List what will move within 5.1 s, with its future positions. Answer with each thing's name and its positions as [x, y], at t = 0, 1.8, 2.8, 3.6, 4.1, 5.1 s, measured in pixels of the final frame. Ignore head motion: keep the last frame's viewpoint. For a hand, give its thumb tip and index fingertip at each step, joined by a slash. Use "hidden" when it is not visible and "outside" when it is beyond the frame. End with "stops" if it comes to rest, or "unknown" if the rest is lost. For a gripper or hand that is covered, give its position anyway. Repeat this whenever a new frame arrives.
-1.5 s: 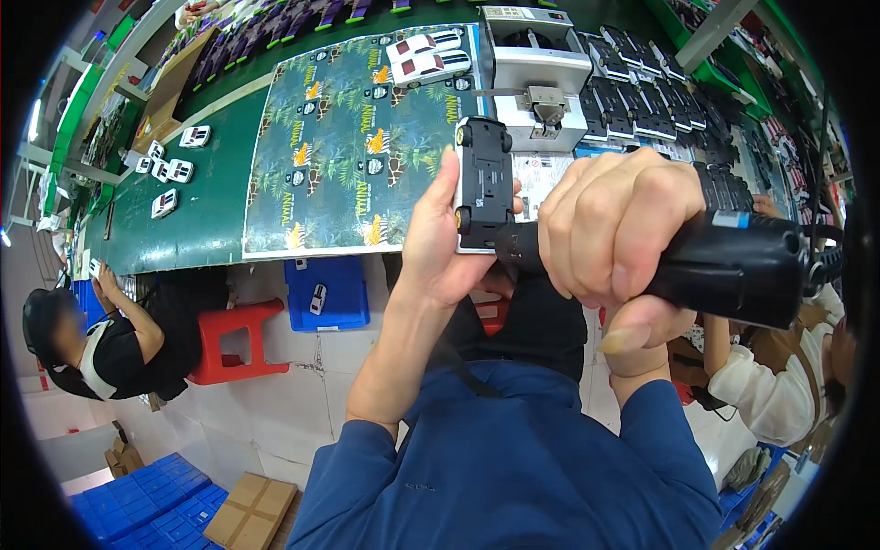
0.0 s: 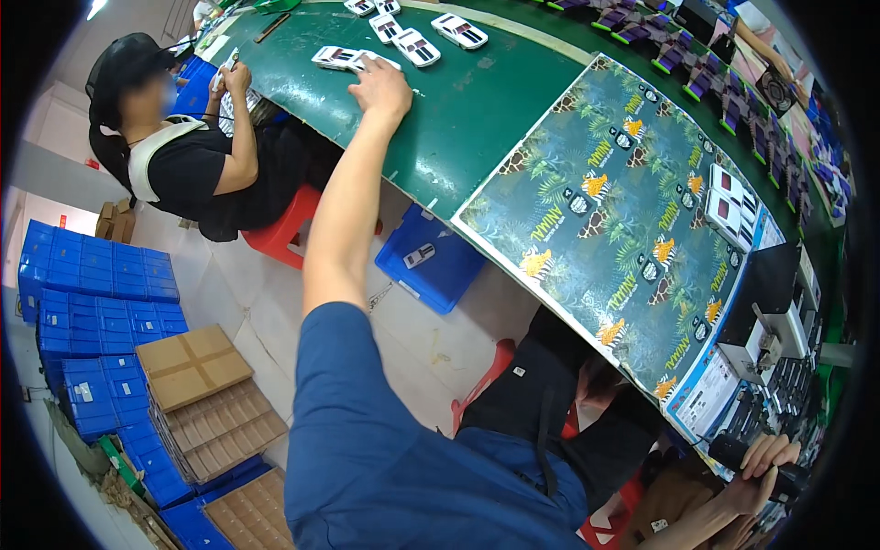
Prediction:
black electric screwdriver: [759, 465] [814, 408] [784, 450] [772, 451] [772, 456] [797, 441]
white toy car with black underside: hidden [779, 459] [726, 426] [747, 432] [753, 440] [769, 449]
left hand: [406, 80]/[384, 65] [693, 350]/[696, 357] [696, 373]/[697, 362] [696, 397]/[700, 385] [695, 398]/[701, 387] [681, 373]/[693, 330]
right hand: [773, 470]/[774, 462] [815, 369]/[813, 374] [807, 447]/[809, 440] [759, 427]/[769, 431] [764, 437]/[771, 435] [808, 415]/[801, 408]

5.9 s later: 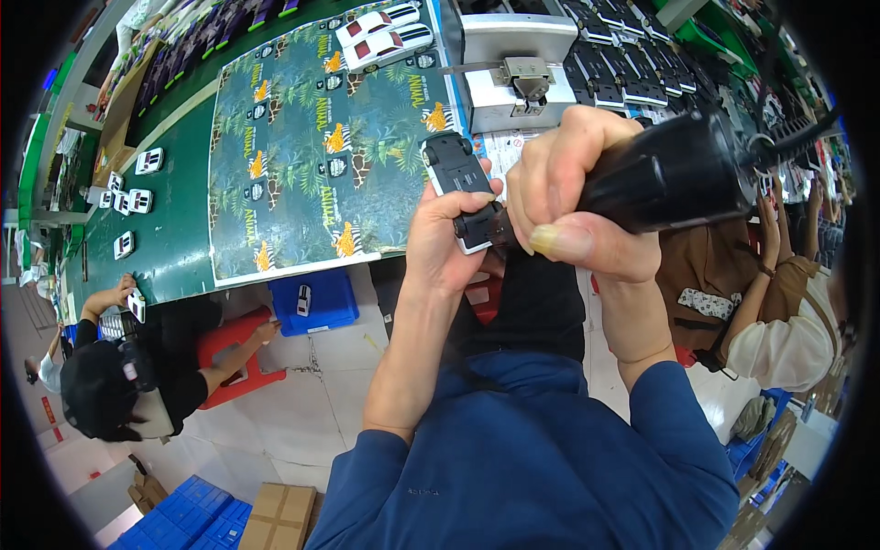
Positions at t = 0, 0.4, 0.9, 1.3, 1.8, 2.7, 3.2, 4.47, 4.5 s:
black electric screwdriver: [633, 181] [621, 188] [660, 205] [644, 180] [656, 172] [761, 266] [781, 284] [598, 8] [600, 14]
white toy car with black underside: [461, 190] [442, 186] [282, 181] [168, 221] [142, 243] [104, 258] stops
white toy car with black underside: hidden hidden hidden hidden hidden [628, 147] [626, 156] [474, 195] [475, 195]
left hand: [478, 203]/[467, 163] [465, 172]/[463, 150] [314, 188]/[312, 158] [195, 214]/[177, 199] [160, 231]/[145, 224] [525, 207]/[528, 187] [622, 168]/[591, 117] [477, 174]/[475, 160] [476, 175]/[474, 160]
right hand: [538, 238]/[566, 194] [566, 242]/[573, 195] [691, 225]/[672, 181] [682, 192]/[664, 159] [711, 168]/[694, 145] [760, 320]/[773, 273] [776, 334]/[785, 286] outside/[547, 8] outside

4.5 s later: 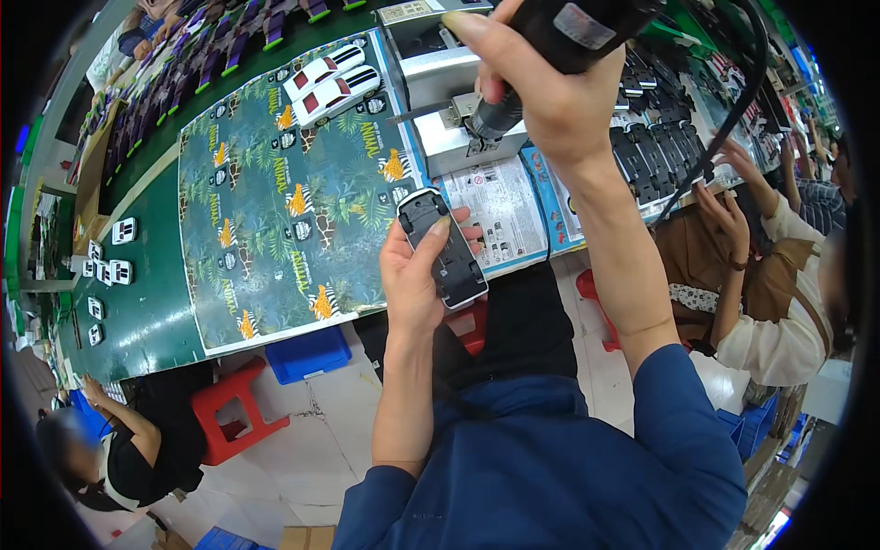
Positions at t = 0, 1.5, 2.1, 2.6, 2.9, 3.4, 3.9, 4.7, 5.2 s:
black electric screwdriver: [553, 44] [549, 154] [585, 135] [548, 54] [604, 174] [550, 209] [549, 211] [645, 280] [601, 248]
white toy car with black underside: [443, 247] [447, 255] [430, 252] [422, 247] [418, 242] [411, 245] [406, 248] [277, 245] [153, 313]
left hand: [443, 222]/[439, 205] [466, 231]/[463, 210] [428, 222]/[430, 205] [439, 246]/[414, 198] [433, 231]/[408, 191] [421, 228]/[415, 187] [418, 229]/[426, 191] [370, 240]/[316, 178] [202, 310]/[157, 283]
right hand: [456, 17]/[483, 36] [426, 182]/[471, 168] [542, 117]/[534, 101] [449, 30]/[487, 58] [565, 141]/[551, 148] [445, 244]/[482, 227] [454, 254]/[483, 226] [706, 294]/[682, 251] [657, 252]/[636, 211]

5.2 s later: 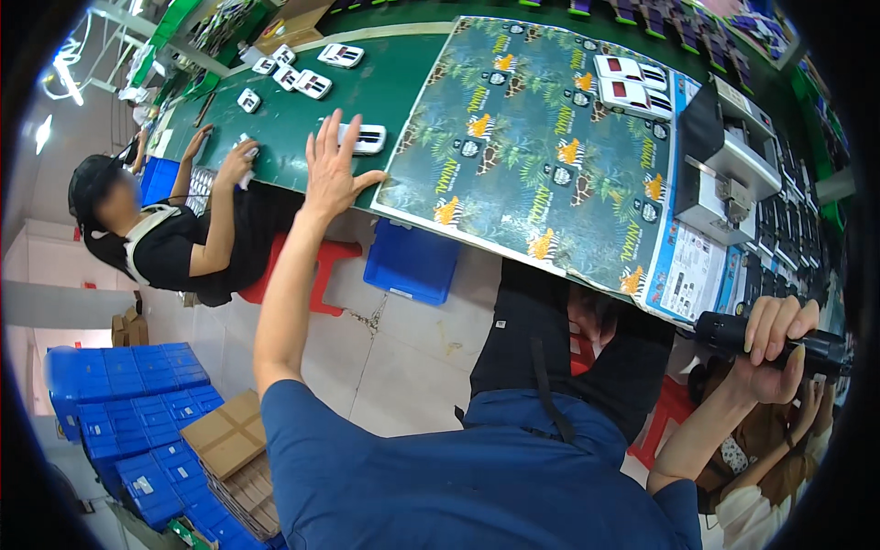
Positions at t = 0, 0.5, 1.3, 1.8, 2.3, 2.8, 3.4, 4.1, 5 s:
black electric screwdriver: [770, 341] [784, 382] hidden [817, 238] [816, 250] [792, 279] [783, 287] [815, 227] [783, 308]
white toy car with black underside: [355, 137] [269, 143] stops
white toy car with black underside: hidden hidden [738, 296] [647, 265] [655, 271] [659, 277] [657, 280] [642, 255] [635, 247]
left hand: [386, 173]/[361, 118] [472, 183]/[456, 152] [741, 312]/[736, 287] [651, 240]/[655, 237] [668, 257]/[668, 244] [676, 260]/[678, 246] [676, 259]/[677, 244] [650, 266]/[656, 217] [643, 257]/[642, 204]
right hand: [796, 359]/[794, 331] [797, 412]/[805, 380] unknown

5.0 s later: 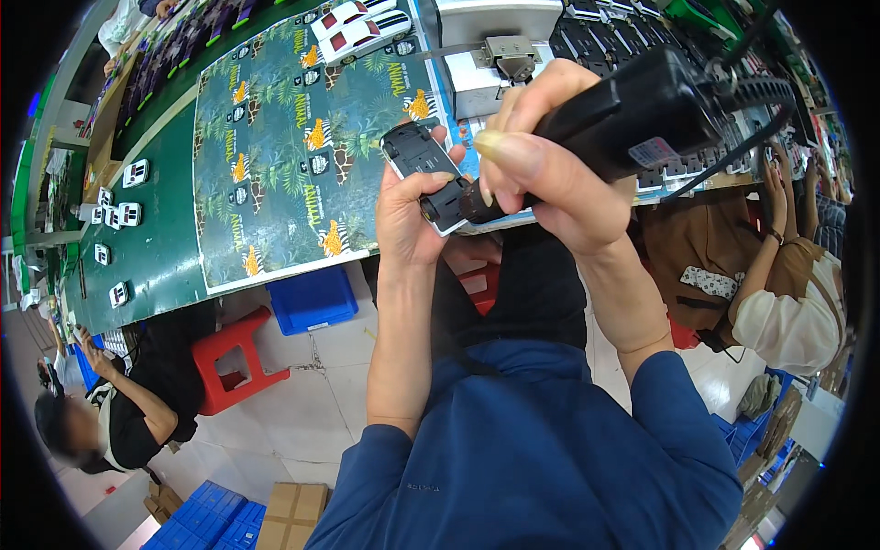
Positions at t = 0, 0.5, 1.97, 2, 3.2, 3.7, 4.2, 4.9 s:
black electric screwdriver: [598, 135] [578, 112] [616, 57] [618, 55] [744, 223] [733, 298] [679, 271] [650, 192]
white toy car with black underside: [429, 175] [420, 172] hidden hidden [541, 205] [525, 235] [388, 229] [104, 283]
left hand: [439, 180]/[417, 128] [431, 170]/[425, 122] [524, 181]/[522, 162] [530, 205]/[524, 194] [371, 127]/[460, 122] [379, 124]/[457, 114] [408, 133]/[458, 134] [190, 201]/[179, 163]
right hand: [499, 151]/[516, 137] [458, 164]/[502, 144] [536, 62]/[539, 46] [541, 56]/[544, 44] [804, 236]/[757, 170] [646, 432]/[675, 316] [662, 372]/[662, 289] [658, 240]/[642, 181]

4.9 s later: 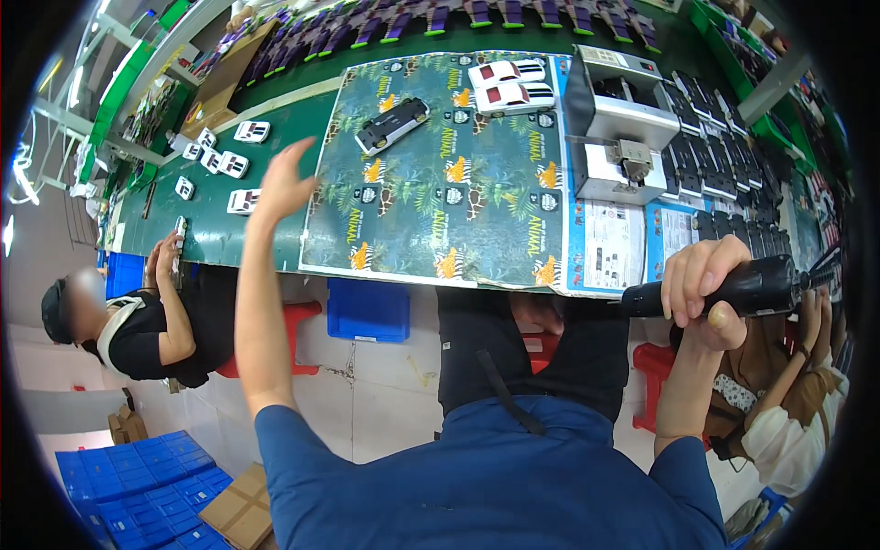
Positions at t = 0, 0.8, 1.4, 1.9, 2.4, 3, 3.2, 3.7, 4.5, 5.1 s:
black electric screwdriver: [715, 291] [749, 312] [741, 323] [736, 320] [728, 319] [700, 299] [712, 303] [677, 215] [693, 249] [686, 237]
white toy car with black underside: [392, 125] [524, 238] [571, 252] [567, 254] [508, 211] [344, 208] [402, 204] [588, 261] [591, 197] [603, 204]
left hand: [313, 179]/[313, 140] [495, 206]/[531, 210] [524, 209]/[574, 212] [524, 218]/[575, 209] [505, 232]/[514, 190] [343, 232]/[347, 187] [400, 230]/[401, 188] [528, 267]/[582, 232] [521, 179]/[599, 168] [530, 188]/[586, 164]
right hand: [714, 324]/[712, 284] [737, 335]/[735, 300] [749, 336]/[740, 302] [755, 338]/[746, 302] [749, 339]/[748, 304] [752, 330]/[745, 292] [750, 318]/[741, 285] [610, 223]/[634, 196] [623, 302]/[646, 212] [621, 279]/[636, 199]

